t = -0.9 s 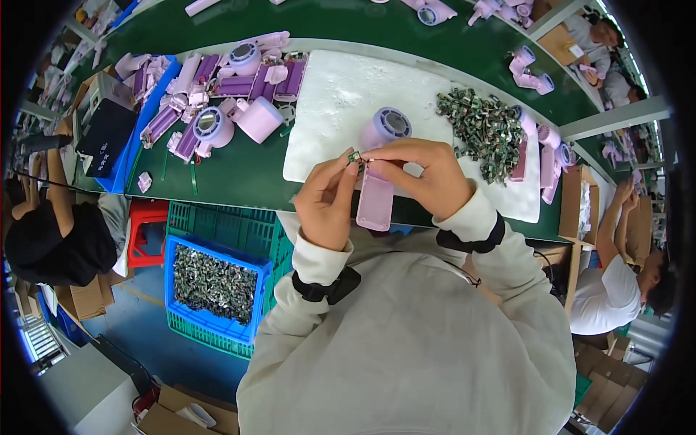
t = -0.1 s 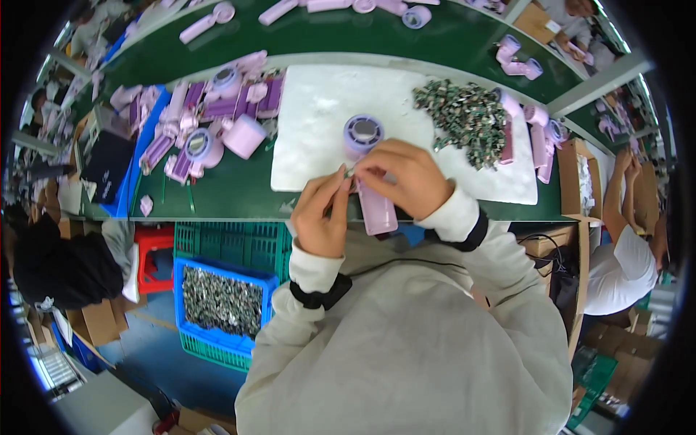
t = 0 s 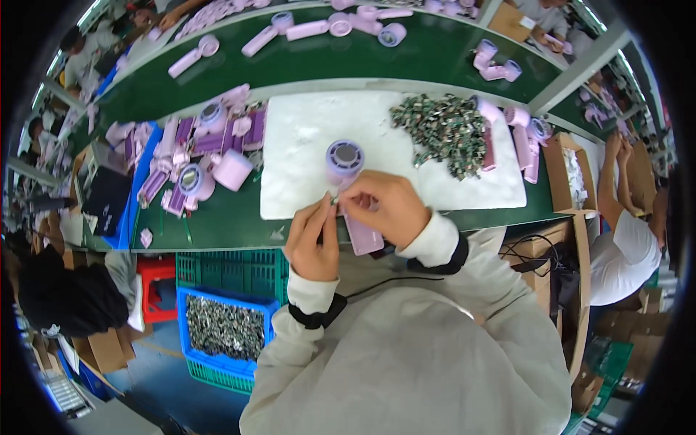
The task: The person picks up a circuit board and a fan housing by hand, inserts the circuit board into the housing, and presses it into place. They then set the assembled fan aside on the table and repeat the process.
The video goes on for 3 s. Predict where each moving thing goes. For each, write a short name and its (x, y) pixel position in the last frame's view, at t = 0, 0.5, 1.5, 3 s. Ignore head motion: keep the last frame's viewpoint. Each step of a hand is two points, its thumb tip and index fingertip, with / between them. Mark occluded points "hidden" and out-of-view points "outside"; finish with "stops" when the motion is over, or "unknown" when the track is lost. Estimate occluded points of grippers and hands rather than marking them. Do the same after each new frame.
pink handheld fan housing: (355, 201) (336, 210) (458, 66) hidden
small green circuit board: (334, 199) (319, 207) hidden hidden
small green circuit board: hidden hidden (411, 174) (386, 226)
left hand: (335, 214)/(331, 193) (325, 225)/(318, 204) (412, 191)/(416, 170) (375, 239)/(382, 218)
right hand: (348, 203)/(347, 196) (336, 214)/(334, 205) (450, 37)/(456, 30) (380, 197)/(366, 187)

